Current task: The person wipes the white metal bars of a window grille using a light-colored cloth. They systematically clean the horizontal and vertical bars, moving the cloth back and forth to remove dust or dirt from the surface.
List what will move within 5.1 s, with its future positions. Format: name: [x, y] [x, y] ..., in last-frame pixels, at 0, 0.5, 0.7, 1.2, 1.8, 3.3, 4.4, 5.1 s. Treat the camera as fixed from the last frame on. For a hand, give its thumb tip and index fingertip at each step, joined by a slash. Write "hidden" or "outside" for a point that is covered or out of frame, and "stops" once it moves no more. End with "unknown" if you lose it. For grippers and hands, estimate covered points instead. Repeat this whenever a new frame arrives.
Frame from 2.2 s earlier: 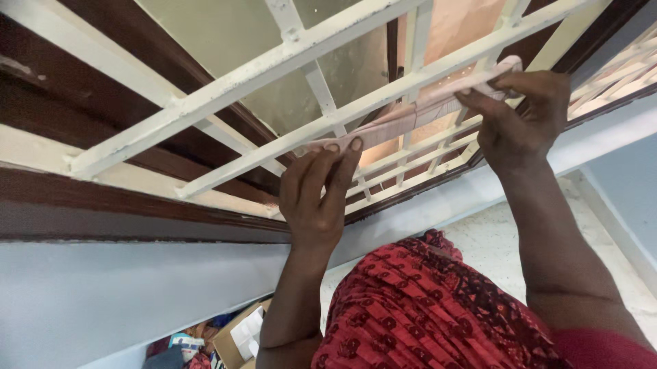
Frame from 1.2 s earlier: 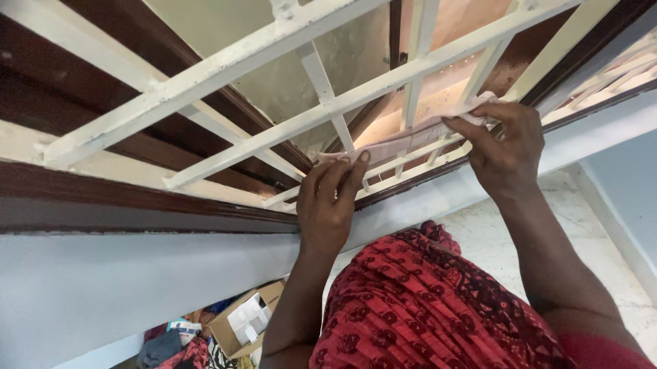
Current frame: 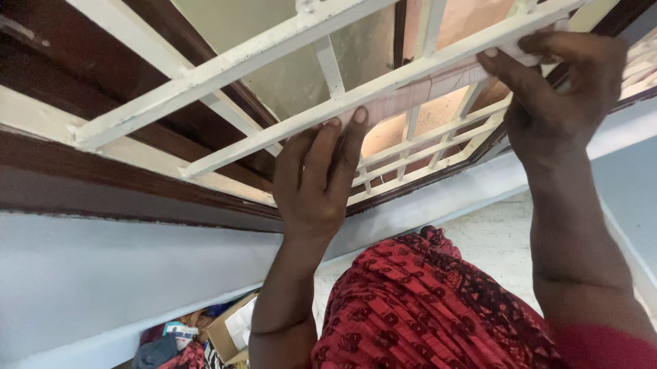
light pink cloth: [427, 89] [415, 148] [431, 110] [418, 147] [428, 109] [367, 140] [375, 160] [417, 143]
left hand: [343, 142]/[360, 122] [355, 186]/[369, 160] [346, 161]/[363, 145] [356, 177]/[373, 154] [344, 153]/[369, 134] [284, 179]/[301, 160] [314, 192]/[332, 170] [350, 172]/[374, 148]
right hand: [501, 74]/[489, 73] [490, 125]/[462, 125] [501, 92]/[485, 89] [494, 129]/[465, 126] [513, 89]/[483, 91] [449, 114]/[416, 114] [452, 144]/[420, 141] [490, 115]/[463, 122]

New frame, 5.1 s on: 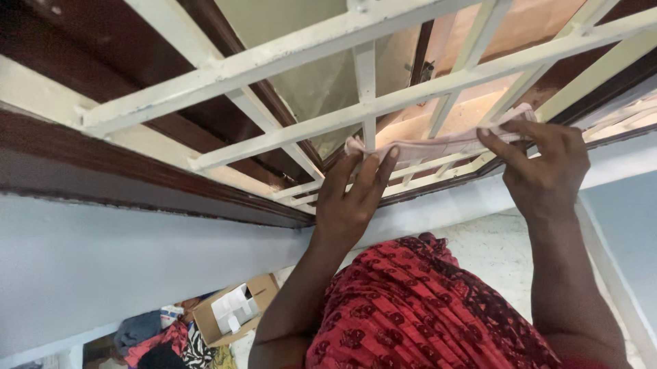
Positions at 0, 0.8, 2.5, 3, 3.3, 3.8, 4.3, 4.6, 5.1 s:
light pink cloth: [436, 148] [472, 93] [454, 120] [447, 95] [443, 81] [437, 58] [488, 100] [519, 102] [527, 96]
left hand: [366, 169]/[395, 147] [373, 138]/[366, 109] [418, 139]/[380, 103] unknown
right hand: [511, 129]/[484, 133] [541, 114]/[563, 36] unknown

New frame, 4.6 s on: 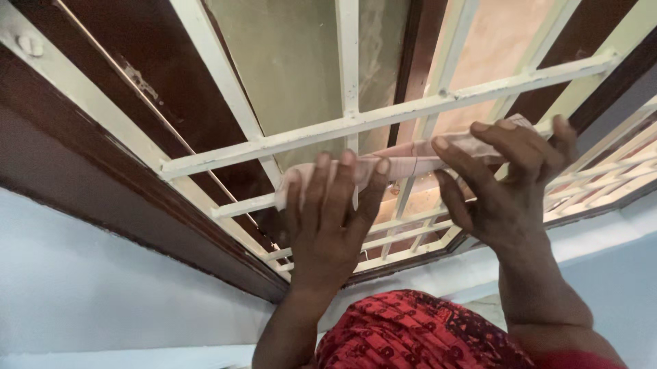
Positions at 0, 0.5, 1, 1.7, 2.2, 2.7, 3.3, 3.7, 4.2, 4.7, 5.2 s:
light pink cloth: [411, 159] [414, 155] [394, 165] [387, 162] [440, 143] [307, 185] [433, 99] [506, 71] [289, 134] [424, 118] [412, 157]
left hand: [366, 193]/[377, 162] [389, 186]/[403, 155] [374, 196]/[381, 171] [374, 192]/[379, 167] [420, 172]/[433, 144] [288, 209]/[289, 197] [400, 146]/[412, 105] [448, 113]/[484, 63] [249, 164]/[266, 142] [365, 162]/[387, 134] [363, 193]/[377, 164]
right hand: [429, 176]/[433, 153] [426, 173]/[419, 157] [410, 175]/[405, 170] [408, 173]/[400, 165] [456, 145]/[449, 140] [338, 201]/[306, 187] [470, 112]/[456, 108] [551, 83]/[539, 74] [358, 140]/[326, 120] [466, 130]/[450, 117] [462, 156]/[444, 151]

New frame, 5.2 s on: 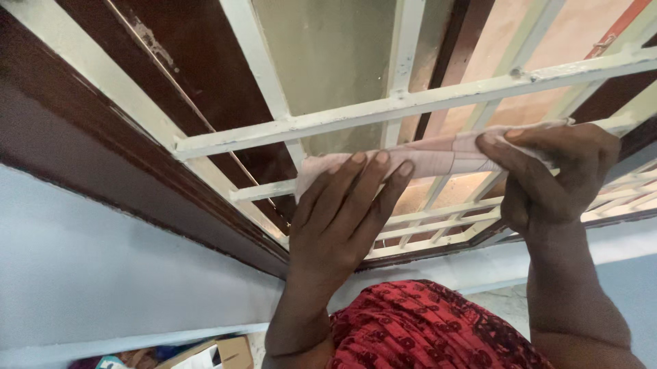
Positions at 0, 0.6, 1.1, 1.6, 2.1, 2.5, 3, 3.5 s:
light pink cloth: [443, 156] [359, 199] [517, 159] [474, 192] [406, 222] [354, 234] [475, 215] [395, 239]
left hand: [384, 195]/[403, 164] [321, 217]/[324, 212] [450, 189]/[480, 172] [428, 215]/[454, 194] [366, 252]/[383, 228] [316, 253]/[329, 238] [427, 239]/[446, 225] [358, 263]/[372, 245]
right hand: [501, 157]/[479, 150] [404, 201]/[395, 192] [549, 161]/[553, 168] [507, 192]/[504, 192] [461, 221]/[436, 215] [409, 237]/[380, 228] [512, 211]/[499, 213] [441, 238]/[422, 231]

